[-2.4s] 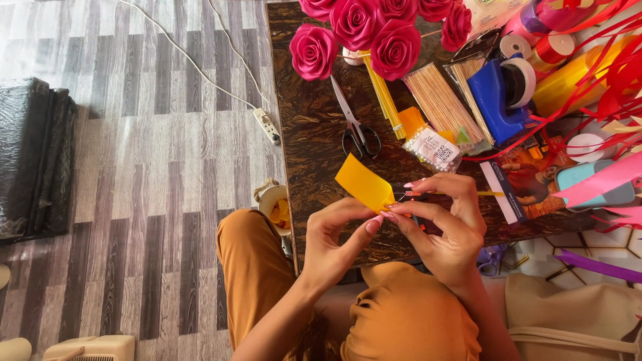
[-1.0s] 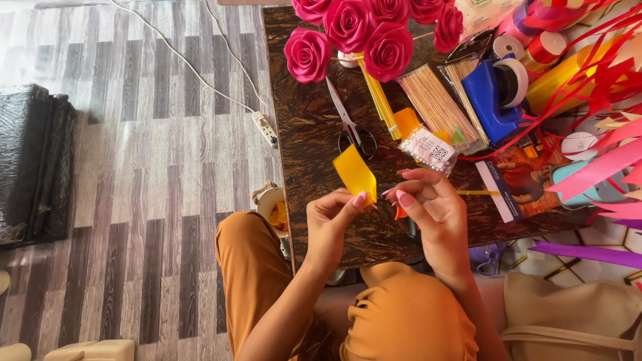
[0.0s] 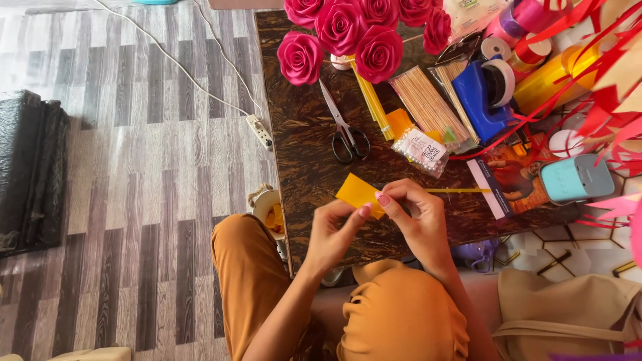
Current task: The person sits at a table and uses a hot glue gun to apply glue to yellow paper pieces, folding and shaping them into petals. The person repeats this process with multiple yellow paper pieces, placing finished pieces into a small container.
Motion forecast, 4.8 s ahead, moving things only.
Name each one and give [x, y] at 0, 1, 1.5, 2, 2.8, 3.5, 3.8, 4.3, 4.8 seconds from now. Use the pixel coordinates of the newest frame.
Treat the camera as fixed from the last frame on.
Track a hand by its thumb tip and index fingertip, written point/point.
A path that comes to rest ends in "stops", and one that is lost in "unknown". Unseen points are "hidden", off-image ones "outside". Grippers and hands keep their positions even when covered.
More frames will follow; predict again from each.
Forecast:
yellow paper petal piece: [361, 195] [343, 194] [357, 198] [360, 200] [361, 201] [362, 203] [362, 204] [362, 203] [356, 193]
black hot glue gun: hidden [430, 189] [428, 189] [424, 187] [421, 187] [421, 188] [422, 187] [400, 180] [390, 180]
left hand: [370, 210]/[371, 217] [333, 185]/[336, 182] [350, 187]/[351, 184] [351, 189]/[354, 186] [352, 189]/[354, 186] [353, 192]/[355, 186] [354, 196]/[356, 189] [347, 194]/[354, 187] [344, 191]/[348, 191]
right hand: [379, 196]/[380, 208] [419, 198]/[426, 198] [414, 196]/[431, 203] [415, 197]/[430, 208] [414, 197]/[431, 209] [416, 200]/[435, 195] [414, 196]/[431, 202] [395, 195]/[418, 190] [392, 192]/[398, 186]

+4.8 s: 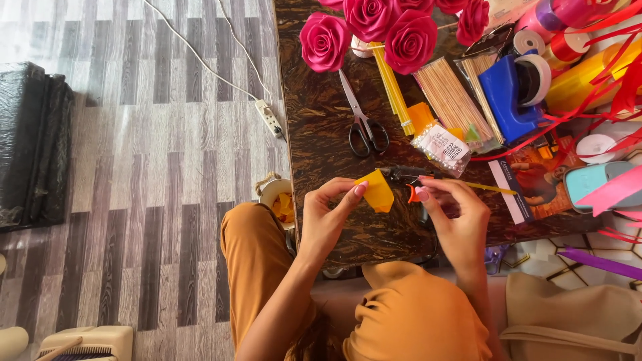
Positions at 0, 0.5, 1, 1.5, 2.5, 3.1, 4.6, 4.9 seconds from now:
yellow paper petal piece: [377, 192] [389, 208] [391, 209] [383, 213] [372, 217] [368, 216] [383, 218] [383, 219]
left hand: [365, 189]/[369, 188] [380, 192]/[386, 192] [386, 187]/[396, 189] [386, 183]/[393, 186] [378, 188]/[381, 197] [376, 190]/[378, 196] [382, 215]/[380, 210] [384, 214]/[381, 211]
right hand: [414, 191]/[421, 185] [392, 195]/[395, 185] [400, 199]/[393, 194] [398, 205]/[388, 202] [391, 220]/[391, 217] [388, 226]/[388, 221] [383, 202]/[382, 202] [382, 204]/[385, 202]

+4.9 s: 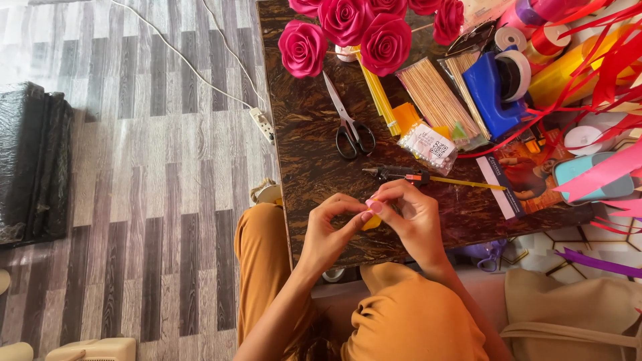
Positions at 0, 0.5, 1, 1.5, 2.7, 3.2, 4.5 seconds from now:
yellow paper petal piece: [371, 218] [342, 197] [342, 194] [351, 195] [364, 196] stops
black hot glue gun: [401, 175] [401, 175] [409, 186] [414, 191] [419, 187] [419, 189] [418, 193]
left hand: [371, 213]/[369, 210] [337, 196]/[338, 191] [337, 197]/[336, 189] [346, 196]/[346, 187] [359, 198]/[359, 186] stops
right hand: [369, 204]/[372, 201] [403, 195]/[436, 203] [408, 208]/[424, 198] [405, 206]/[415, 204] [415, 202]/[427, 199] [416, 203]/[428, 198] [414, 200]/[433, 182]

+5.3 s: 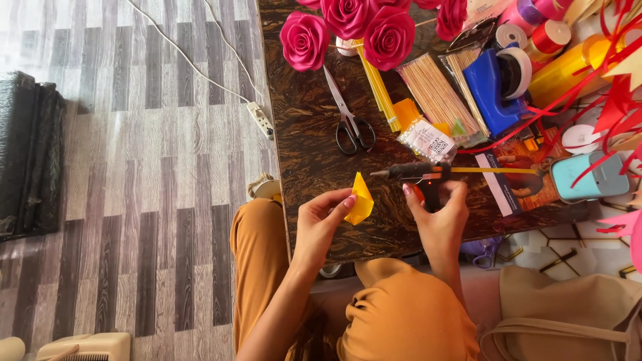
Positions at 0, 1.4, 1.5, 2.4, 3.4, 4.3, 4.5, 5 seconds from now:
yellow paper petal piece: [359, 201] [376, 215] [377, 216] [374, 224] [370, 228] [374, 219] [373, 219] [366, 206]
black hot glue gun: [419, 174] [394, 189] stops
left hand: [354, 200]/[355, 189] [370, 207]/[378, 198] [370, 207]/[378, 200] [366, 212]/[376, 208] [364, 218]/[372, 209] [372, 214]/[373, 205] [370, 209]/[369, 206] [358, 196]/[361, 197]
right hand: [408, 188]/[438, 189] [381, 207]/[380, 194] [382, 207]/[381, 194] [381, 209]/[380, 202] [377, 211]/[373, 208] [381, 203]/[386, 204] [390, 199]/[389, 204] [371, 211]/[373, 214]

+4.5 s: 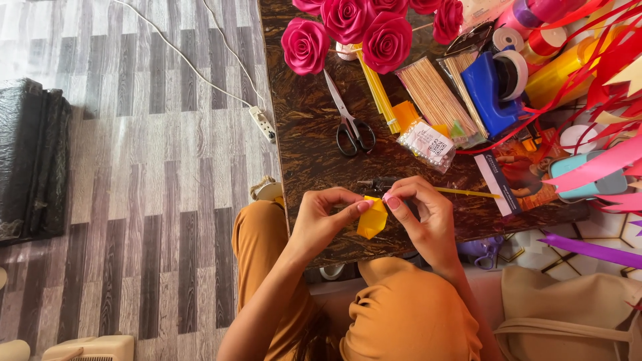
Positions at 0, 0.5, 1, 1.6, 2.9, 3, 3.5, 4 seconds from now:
yellow paper petal piece: [372, 218] [365, 204] [328, 178] [251, 167] hidden hidden hidden hidden
yellow rectangular paper piece: [404, 115] [404, 115] [404, 115] [404, 115] [404, 115] [404, 115] [411, 114] [443, 90]
left hand: [369, 208]/[369, 204] [357, 194]/[361, 196] [319, 171]/[320, 172] [240, 164]/[246, 164] [234, 238]/[237, 220] [241, 239]/[234, 226] [224, 282]/[217, 291] [264, 244]/[258, 274]
right hand: [388, 197]/[388, 202] [370, 209]/[372, 212] [377, 220]/[375, 226] [445, 264]/[434, 259] [447, 201]/[444, 191] [438, 156]/[438, 151] [404, 105]/[412, 103] [462, 87]/[465, 87]

